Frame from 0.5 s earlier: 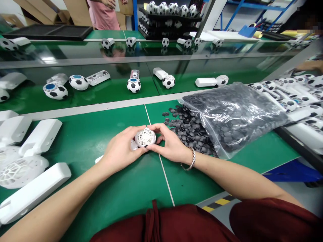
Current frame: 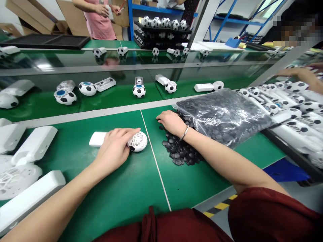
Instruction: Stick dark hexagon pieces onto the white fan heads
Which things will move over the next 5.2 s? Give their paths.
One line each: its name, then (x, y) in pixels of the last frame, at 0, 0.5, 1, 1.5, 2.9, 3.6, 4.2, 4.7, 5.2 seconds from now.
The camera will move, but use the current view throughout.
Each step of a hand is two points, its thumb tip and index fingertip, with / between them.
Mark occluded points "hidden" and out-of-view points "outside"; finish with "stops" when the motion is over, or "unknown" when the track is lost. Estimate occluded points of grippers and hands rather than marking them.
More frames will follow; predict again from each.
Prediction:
white football-pattern handheld fan: (133, 141) (132, 143) (132, 142) (132, 142) (133, 141) (133, 140) (132, 141) (138, 144) (139, 145)
white football-pattern handheld fan: (95, 87) (95, 87) (95, 87) (95, 87) (95, 87) (95, 87) (95, 87) (175, 77) (177, 73)
left hand: (125, 144)/(140, 130) (131, 154)/(138, 131) (141, 156)/(139, 132) (141, 153)/(139, 132) (142, 154)/(139, 133) (132, 157)/(142, 138) (138, 154)/(143, 141) (139, 158)/(145, 144) unknown
right hand: (159, 120)/(157, 121) (149, 144)/(149, 144) (142, 149)/(142, 152) (141, 150)/(139, 151) (161, 122)/(159, 121) (148, 144)/(145, 145) (134, 155)/(141, 149) (171, 84)/(170, 78) (174, 78)/(175, 71)

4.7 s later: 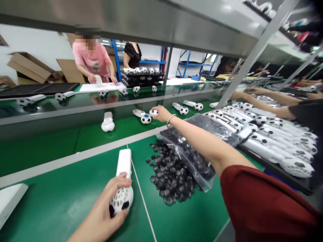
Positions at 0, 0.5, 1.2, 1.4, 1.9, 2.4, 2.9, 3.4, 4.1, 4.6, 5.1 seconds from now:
white football-pattern handheld fan: (123, 188) (112, 196) (97, 207) (96, 208) (99, 217) (112, 214) (104, 223) (101, 216) (101, 223) (100, 223) (107, 206)
white football-pattern handheld fan: (154, 113) (156, 109) outside stops
white football-pattern handheld fan: (107, 123) (107, 123) (107, 123) (124, 118) (62, 178) (63, 208) stops
right hand: (151, 119)/(150, 114) (155, 113)/(154, 106) (92, 149)/(86, 132) (121, 127)/(122, 118) (72, 192)/(64, 174) (151, 181)/(152, 179) (143, 189)/(143, 190) (134, 208)/(132, 207) (130, 207)/(129, 208) (124, 205)/(127, 203) (135, 182)/(127, 174)

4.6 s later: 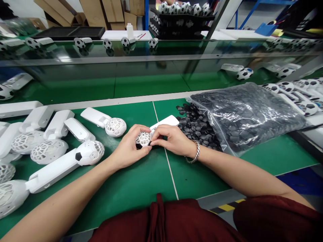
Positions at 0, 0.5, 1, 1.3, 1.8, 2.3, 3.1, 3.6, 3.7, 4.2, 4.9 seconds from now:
white football-pattern handheld fan: (148, 136) (148, 131) (248, 60) stops
white football-pattern handheld fan: (108, 124) (108, 124) (117, 122) (142, 127) (149, 134) (147, 121) (152, 130) (152, 131) (152, 131) (155, 131) (153, 130)
left hand: (149, 144)/(151, 133) (119, 139)/(130, 115) (111, 124)/(118, 121) (139, 131)/(133, 124) (143, 136)/(143, 129) (147, 131)/(148, 112) (147, 138)/(152, 119) (156, 140)/(154, 119) (158, 138)/(154, 119) (156, 137)/(155, 121) (147, 138)/(157, 121)
right hand: (150, 143)/(153, 143) (160, 131)/(152, 123) (167, 92)/(165, 85) (161, 140)/(157, 137) (170, 137)/(166, 137) (168, 127)/(166, 127) (167, 131)/(165, 129) (160, 137)/(162, 137) (160, 136)/(161, 135) (169, 132)/(171, 127) (166, 136)/(165, 137)

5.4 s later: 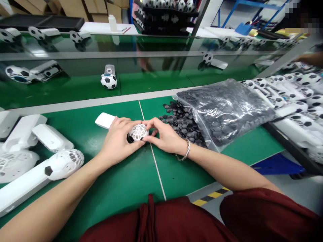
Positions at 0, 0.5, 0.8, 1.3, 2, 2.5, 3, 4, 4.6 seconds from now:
white football-pattern handheld fan: (134, 131) (136, 133) (137, 132) (135, 133) (138, 132) (137, 131) (138, 135) (138, 118) (193, 59)
white football-pattern handheld fan: hidden hidden (17, 66) (17, 66) (17, 66) (17, 66) (17, 66) (17, 66) (99, 72)
left hand: (144, 141)/(142, 124) (143, 148)/(145, 127) (142, 147)/(148, 129) (141, 148)/(146, 132) (143, 146)/(146, 129) (139, 147)/(140, 128) (137, 147)/(141, 128) (106, 97)/(101, 77) (102, 80)/(100, 75)
right hand: (144, 139)/(146, 131) (162, 119)/(159, 118) (160, 117)/(159, 117) (149, 141)/(144, 146) (153, 125)/(155, 125) (166, 116)/(162, 117) (146, 140)/(146, 140) (152, 118)/(144, 112) (158, 89)/(155, 81)

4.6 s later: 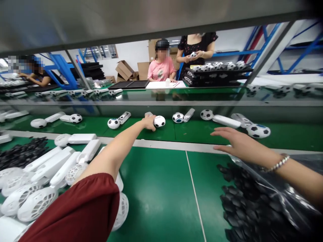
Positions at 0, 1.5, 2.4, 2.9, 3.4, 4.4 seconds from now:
white football-pattern handheld fan: (157, 120) (140, 179) stops
white football-pattern handheld fan: (118, 122) (141, 122) outside outside (187, 209) (185, 224)
left hand: (156, 124)/(156, 120) (144, 127)/(143, 123) outside outside (198, 237)/(191, 190) outside/(190, 201)
right hand: (214, 146)/(210, 135) (238, 207)/(229, 206) (240, 205)/(229, 200) (242, 210)/(234, 205) outside outside

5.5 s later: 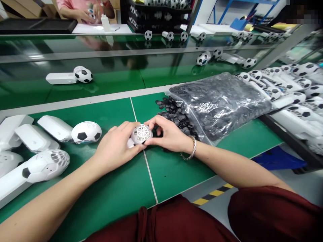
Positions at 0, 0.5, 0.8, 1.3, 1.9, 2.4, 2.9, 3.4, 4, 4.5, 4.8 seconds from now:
white football-pattern handheld fan: (138, 136) (136, 153) (129, 152) (129, 150) (123, 149) (126, 149) (150, 163) (124, 138) stops
left hand: (146, 145)/(143, 128) (131, 155)/(148, 138) (123, 155)/(140, 137) (120, 152)/(138, 134) (124, 156)/(132, 133) (139, 154)/(131, 136) (148, 184)/(167, 161) (132, 155)/(137, 137) (135, 152)/(137, 133) (132, 151)/(137, 134) (138, 158)/(134, 134)
right hand: (147, 138)/(153, 128) (157, 131)/(157, 128) (158, 133)/(160, 131) (155, 117)/(154, 117) (147, 143)/(144, 143) (138, 156)/(141, 148) (158, 120)/(157, 117) (151, 126)/(148, 125) (137, 149)/(134, 154) (139, 136)/(143, 132) (158, 120)/(157, 120)

